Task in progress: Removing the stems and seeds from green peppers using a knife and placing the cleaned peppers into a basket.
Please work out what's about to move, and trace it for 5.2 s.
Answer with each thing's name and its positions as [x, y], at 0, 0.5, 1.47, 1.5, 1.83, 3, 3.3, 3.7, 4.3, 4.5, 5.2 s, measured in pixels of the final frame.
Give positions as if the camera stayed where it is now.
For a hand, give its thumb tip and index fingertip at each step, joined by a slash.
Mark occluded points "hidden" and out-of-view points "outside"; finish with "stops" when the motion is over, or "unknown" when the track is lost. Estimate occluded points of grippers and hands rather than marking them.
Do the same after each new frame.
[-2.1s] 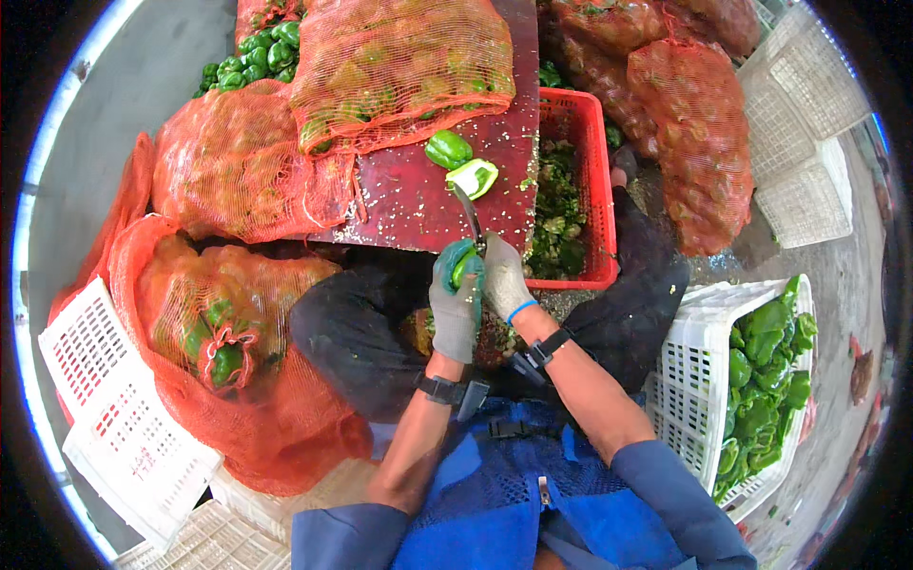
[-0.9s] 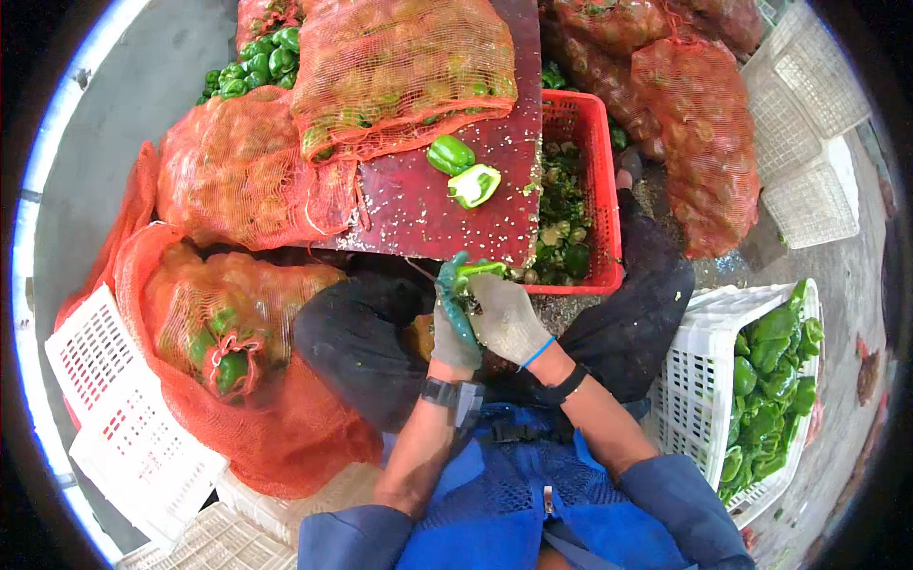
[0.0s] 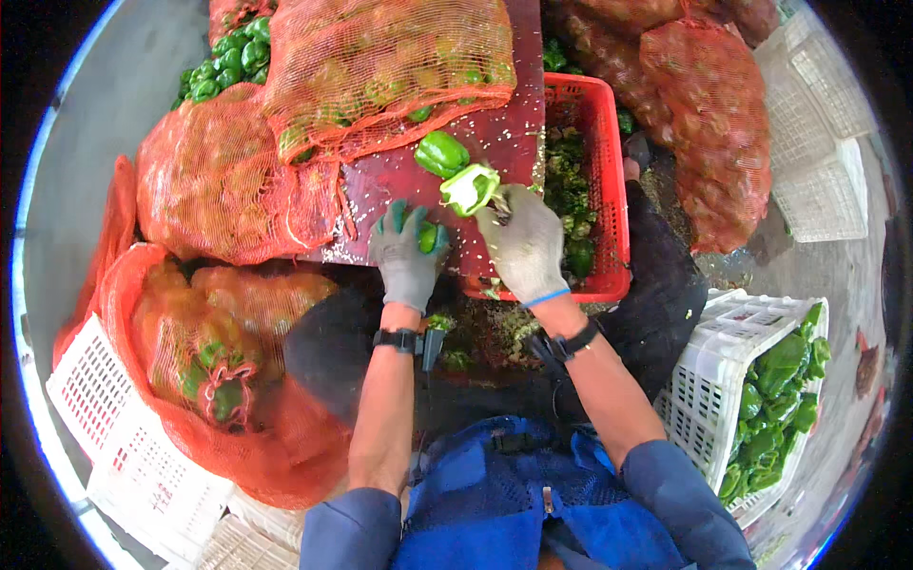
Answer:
curved knife: [499, 207] [432, 204] [504, 248] [506, 264] [491, 271] [480, 164] [499, 175] [522, 190] [555, 213] [542, 231] [492, 300]
green pepper half: [427, 235] [368, 242] [737, 476] [737, 476] [737, 476] [737, 476] [737, 476] [737, 476] hidden hidden hidden
green pepper half: [469, 190] [512, 203] [538, 298] [532, 301] [501, 315] [422, 231] [378, 253] [533, 259] [735, 480] stops
green bell pepper: [442, 152] [442, 152] [442, 152] [442, 152] [442, 152] [442, 152] [414, 168] [457, 218] [532, 240] [512, 264] [466, 271]
left hand: [433, 232]/[416, 201] [345, 238]/[347, 209] [476, 268]/[474, 239] [477, 268]/[479, 241] [456, 276]/[476, 250] [432, 237]/[412, 199] [355, 235]/[352, 215] [480, 252]/[446, 179] [612, 290]/[591, 227] [495, 251]/[489, 219] [426, 255]/[457, 237]
right hand: [480, 208]/[497, 200] [454, 224]/[454, 209] [495, 296]/[509, 255] [495, 299]/[507, 261] [490, 327]/[497, 309] [460, 177]/[484, 146] [429, 171]/[430, 166] [457, 229]/[475, 218] [532, 255]/[550, 233] [517, 287]/[539, 263] [490, 312]/[500, 293]

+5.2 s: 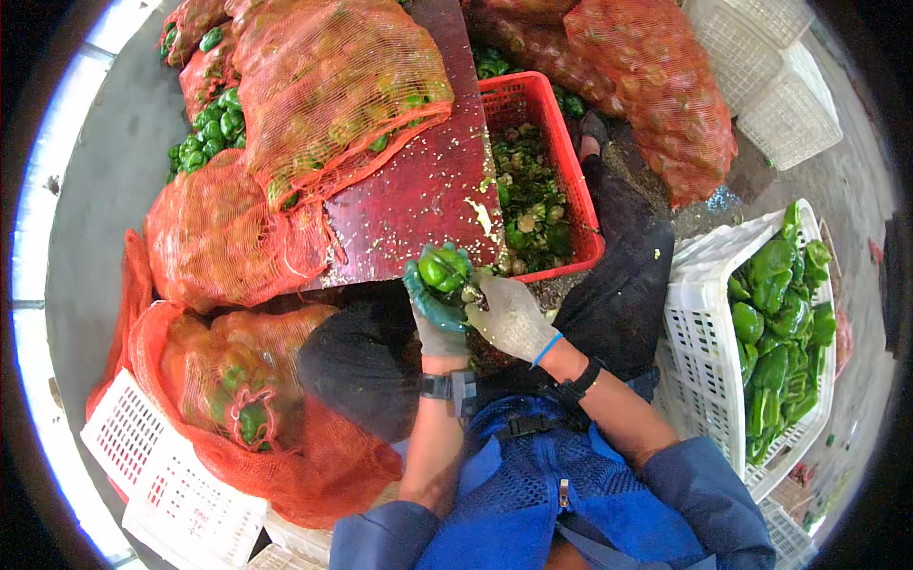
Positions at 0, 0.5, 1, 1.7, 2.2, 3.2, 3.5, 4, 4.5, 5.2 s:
curved knife: [471, 289] [449, 282] [441, 274] [428, 238] [419, 213] [401, 231] [399, 226] [443, 193] [446, 221] [443, 237]
green bell pepper: [444, 269] [428, 269] [418, 256] [413, 246] [396, 262] [403, 247] [405, 241] [412, 255] [419, 250] [438, 268]
left hand: [406, 263]/[431, 242] [397, 270]/[421, 252] [398, 256]/[399, 242] [405, 248]/[405, 239] [374, 266]/[394, 249] [396, 250]/[397, 233] [393, 253]/[393, 235] [397, 253]/[395, 232] [416, 259]/[393, 237] [445, 272]/[423, 241]
right hand: [471, 300]/[477, 281] [450, 292]/[453, 287] [447, 275]/[448, 266] [440, 262]/[441, 261] [424, 243]/[433, 250] [420, 247]/[426, 241] [412, 247]/[425, 242] [430, 223]/[437, 227] [442, 249]/[463, 242] [451, 260]/[457, 257]

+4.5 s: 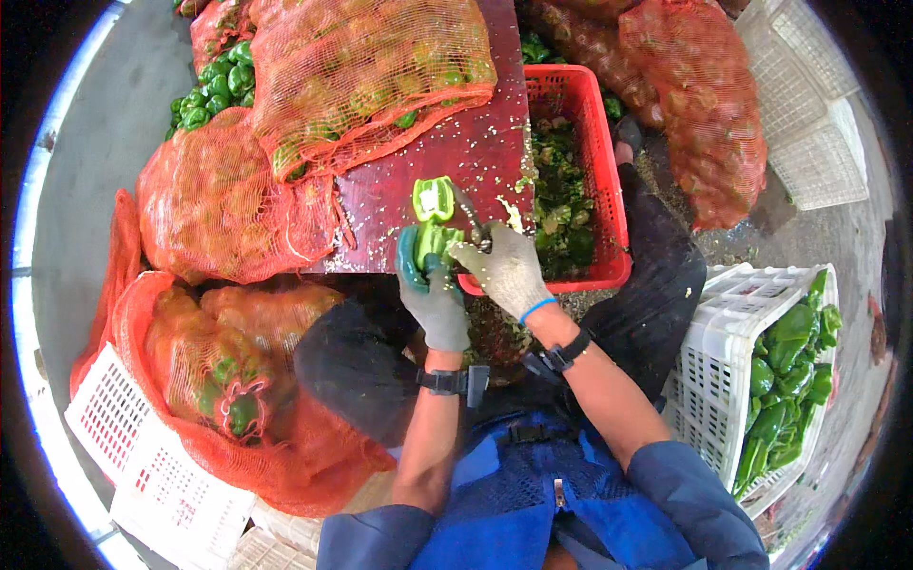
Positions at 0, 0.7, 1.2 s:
curved knife: [471, 218] [465, 234] [483, 238]
green bell pepper: [438, 247] [457, 269] [459, 274]
left hand: [435, 257]/[410, 229] [467, 279]/[445, 239] [457, 283]/[440, 243]
right hand: [463, 248]/[485, 243] [471, 261]/[477, 257] [481, 271]/[489, 259]

